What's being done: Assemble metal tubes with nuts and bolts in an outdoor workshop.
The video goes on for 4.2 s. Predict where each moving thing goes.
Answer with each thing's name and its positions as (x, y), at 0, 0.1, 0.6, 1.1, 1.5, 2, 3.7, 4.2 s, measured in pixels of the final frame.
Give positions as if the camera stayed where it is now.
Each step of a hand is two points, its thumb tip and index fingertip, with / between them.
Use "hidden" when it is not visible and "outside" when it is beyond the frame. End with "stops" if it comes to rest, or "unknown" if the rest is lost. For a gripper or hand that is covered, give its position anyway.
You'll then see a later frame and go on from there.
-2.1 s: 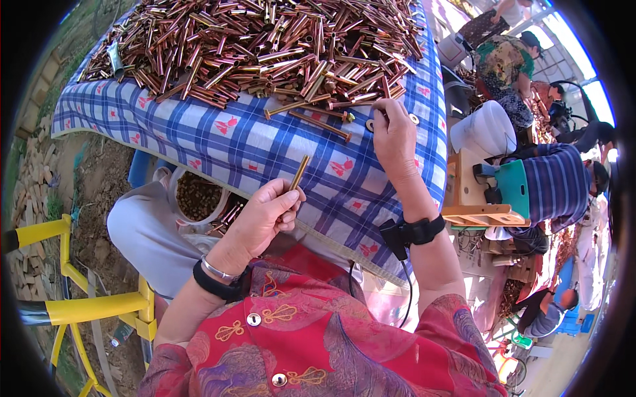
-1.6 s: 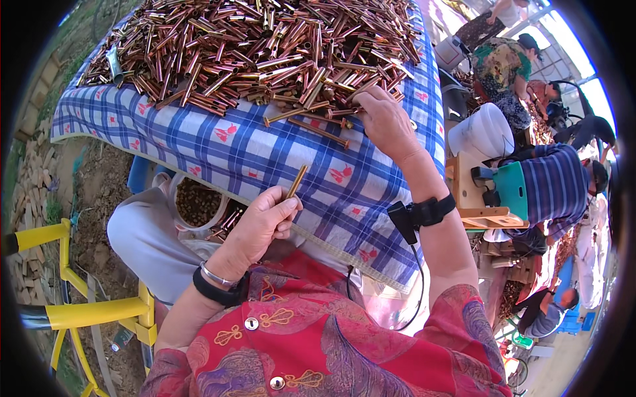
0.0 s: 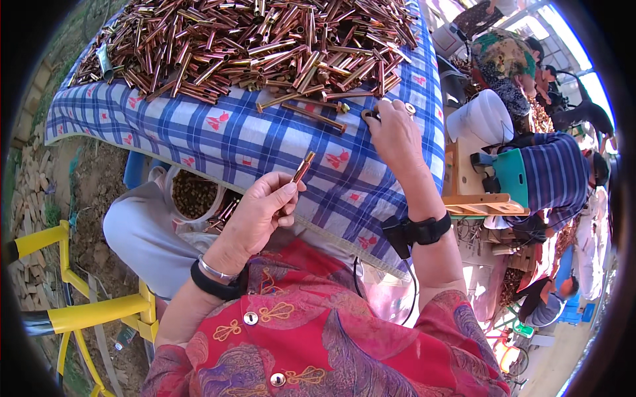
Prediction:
long brass-colored bolt: (297, 178) (299, 176) (299, 176) (295, 174) (290, 180) (285, 185) (259, 202) (252, 201)
copper-colored metal sleeve tube: (300, 173) (302, 171) (301, 172) (296, 171) (292, 178) (288, 182) (262, 199) (255, 198)
small brass-colored nut: (343, 108) (343, 108) (344, 106) (327, 142) (309, 160) (304, 168) hidden hidden
left hand: (293, 184)/(299, 187) (294, 183)/(300, 189) (294, 183)/(300, 191) (289, 181)/(295, 189) (281, 186)/(289, 197) (277, 190)/(283, 201) (254, 207)/(260, 215) (248, 207)/(253, 214)
right hand: (370, 113)/(381, 113) (370, 117)/(380, 116) (349, 111)/(353, 102) (333, 143)/(326, 133) (316, 159)/(310, 150) (306, 163)/(304, 163) (273, 177)/(276, 183) (261, 176)/(273, 188)

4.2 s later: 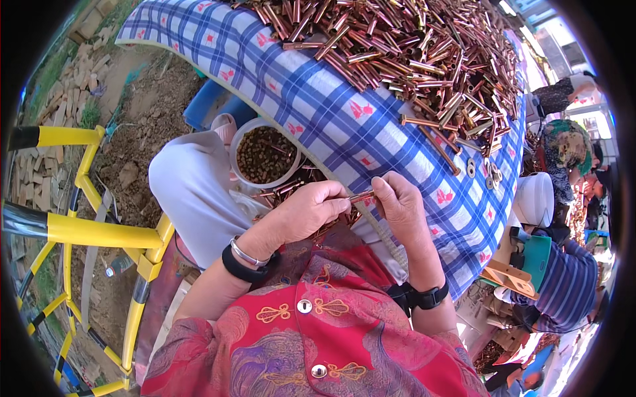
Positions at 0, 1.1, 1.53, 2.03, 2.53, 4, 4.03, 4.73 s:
left hand: (350, 203)/(349, 211) (282, 139)/(283, 138) (290, 157)/(291, 149) (295, 170)/(295, 159) (288, 170)/(285, 158) (284, 151)/(286, 139) (281, 151)/(287, 138) (253, 165)/(255, 163)
right hand: (374, 180)/(375, 194) (457, 177)/(457, 172) (493, 24)/(496, 15) outside outside (411, 6)/outside (409, 3)/outside outside

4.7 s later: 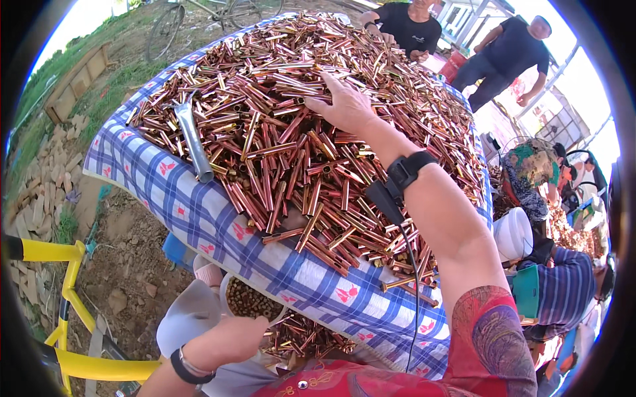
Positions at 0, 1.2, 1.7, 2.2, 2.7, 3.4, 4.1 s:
left hand: (257, 334)/(256, 331) (303, 330)/(305, 324) (314, 327)/(321, 318) stops
right hand: (307, 103)/(325, 73) (381, 138)/(386, 121) (385, 172)/(389, 148) (391, 146)/(392, 135) (385, 154)/(385, 142) (385, 151)/(385, 140) unknown

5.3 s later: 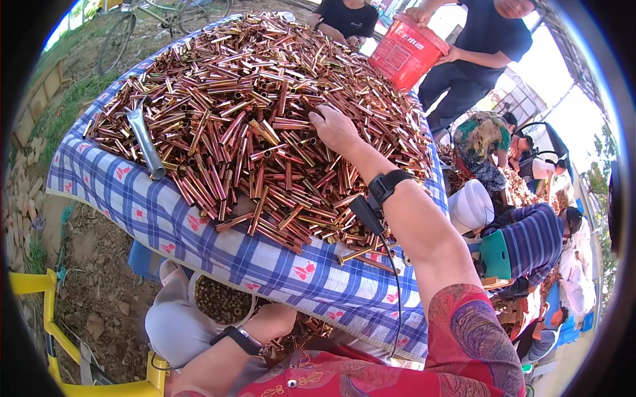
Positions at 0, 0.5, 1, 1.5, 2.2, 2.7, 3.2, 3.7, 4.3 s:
left hand: (290, 311)/(291, 307) (290, 310)/(294, 299) (289, 317)/(292, 303) (288, 318)/(293, 300) (281, 319)/(294, 295) stops
right hand: (310, 113)/(317, 107) (310, 114)/(316, 109) (309, 118)/(315, 120) (315, 137)/(323, 122) (320, 226)/(321, 202) stops

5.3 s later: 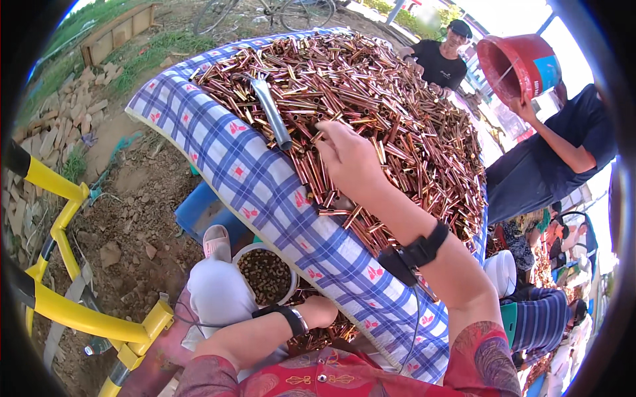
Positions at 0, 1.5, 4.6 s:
hand rake with silver metal handle: (269, 111) (479, 139) (472, 148)
left hand: (328, 314)/(326, 312) (334, 311)/(340, 305) (331, 308)/(341, 302)
right hand: (323, 144)/(324, 131) (476, 150)/(479, 147) (474, 167)/(478, 154)

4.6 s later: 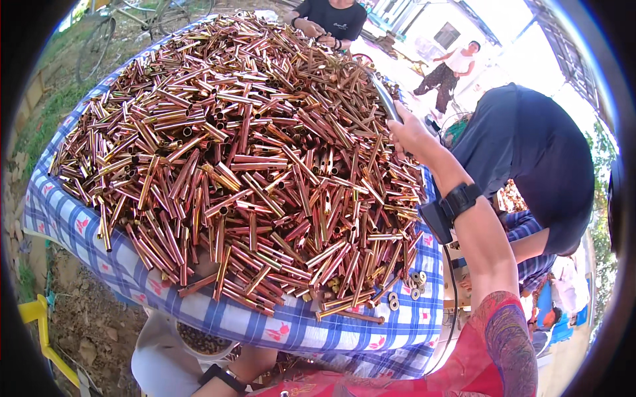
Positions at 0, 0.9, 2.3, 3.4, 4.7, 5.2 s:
hand rake with silver metal handle: (386, 100) (414, 131) (413, 113) (436, 144) (431, 221) (459, 196)
left hand: (278, 341)/(286, 331) (282, 343)/(287, 332) (289, 331)/(295, 320) (288, 341)/(294, 329) (282, 350)/(289, 338) (283, 347)/(288, 334)
right hand: (395, 125)/(397, 105) (420, 178)/(428, 149) (418, 131)/(417, 123) (436, 166)/(438, 142) (426, 273)/(441, 231) (451, 238)/(468, 207)

